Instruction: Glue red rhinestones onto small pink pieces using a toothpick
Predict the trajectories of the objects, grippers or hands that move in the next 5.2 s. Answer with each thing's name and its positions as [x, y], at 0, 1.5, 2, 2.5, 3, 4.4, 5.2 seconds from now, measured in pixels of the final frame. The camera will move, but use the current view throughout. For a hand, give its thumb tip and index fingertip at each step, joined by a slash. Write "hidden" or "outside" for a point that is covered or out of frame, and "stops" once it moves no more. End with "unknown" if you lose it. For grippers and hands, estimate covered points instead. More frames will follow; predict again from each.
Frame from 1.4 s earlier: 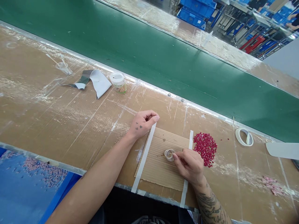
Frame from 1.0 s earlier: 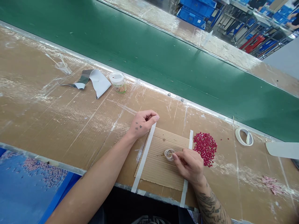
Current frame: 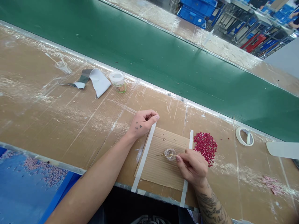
right hand: [178, 154]/[177, 160] [178, 153]/[177, 159] [176, 151]/[176, 159] [174, 153]/[174, 160] [173, 153]/[172, 157] [174, 153]/[175, 161] [175, 153]/[174, 158]

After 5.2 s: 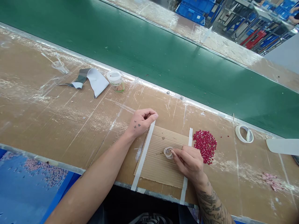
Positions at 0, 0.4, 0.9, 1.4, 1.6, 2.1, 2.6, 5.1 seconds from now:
right hand: [174, 151]/[173, 156] [173, 152]/[175, 161] [173, 151]/[172, 154] [173, 152]/[174, 160] [172, 151]/[172, 155] [174, 152]/[176, 162] [174, 150]/[173, 155] [175, 150]/[175, 156]

